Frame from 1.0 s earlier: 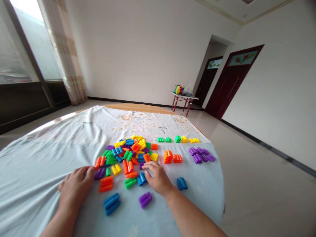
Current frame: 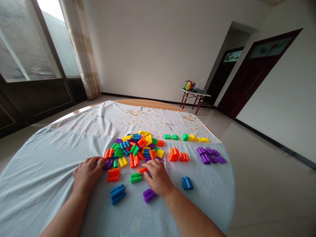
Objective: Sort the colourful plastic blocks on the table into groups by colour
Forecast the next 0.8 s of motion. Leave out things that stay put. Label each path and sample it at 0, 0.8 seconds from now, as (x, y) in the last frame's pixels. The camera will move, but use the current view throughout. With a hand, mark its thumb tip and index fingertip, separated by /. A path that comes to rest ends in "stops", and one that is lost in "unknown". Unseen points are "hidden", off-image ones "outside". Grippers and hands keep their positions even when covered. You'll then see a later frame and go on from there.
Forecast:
right hand: (143, 174)/(139, 168) (152, 170)/(148, 163)

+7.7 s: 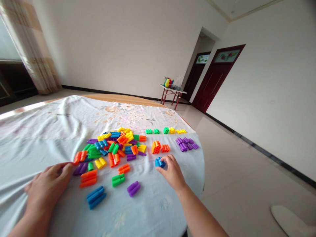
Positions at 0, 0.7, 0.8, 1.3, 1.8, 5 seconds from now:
orange plastic block: (124, 169) (124, 169) (124, 169) (124, 169) (128, 170) (171, 149)
right hand: (158, 167)/(160, 161) (163, 170)/(156, 159) (163, 170)/(157, 157) (132, 175)/(123, 169) (131, 168)/(127, 166) (128, 175)/(122, 172)

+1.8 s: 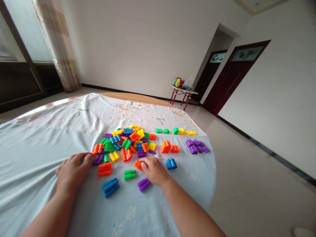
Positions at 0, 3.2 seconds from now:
orange plastic block: (139, 165) (182, 150)
right hand: (142, 163)/(138, 162) (139, 170)/(134, 166)

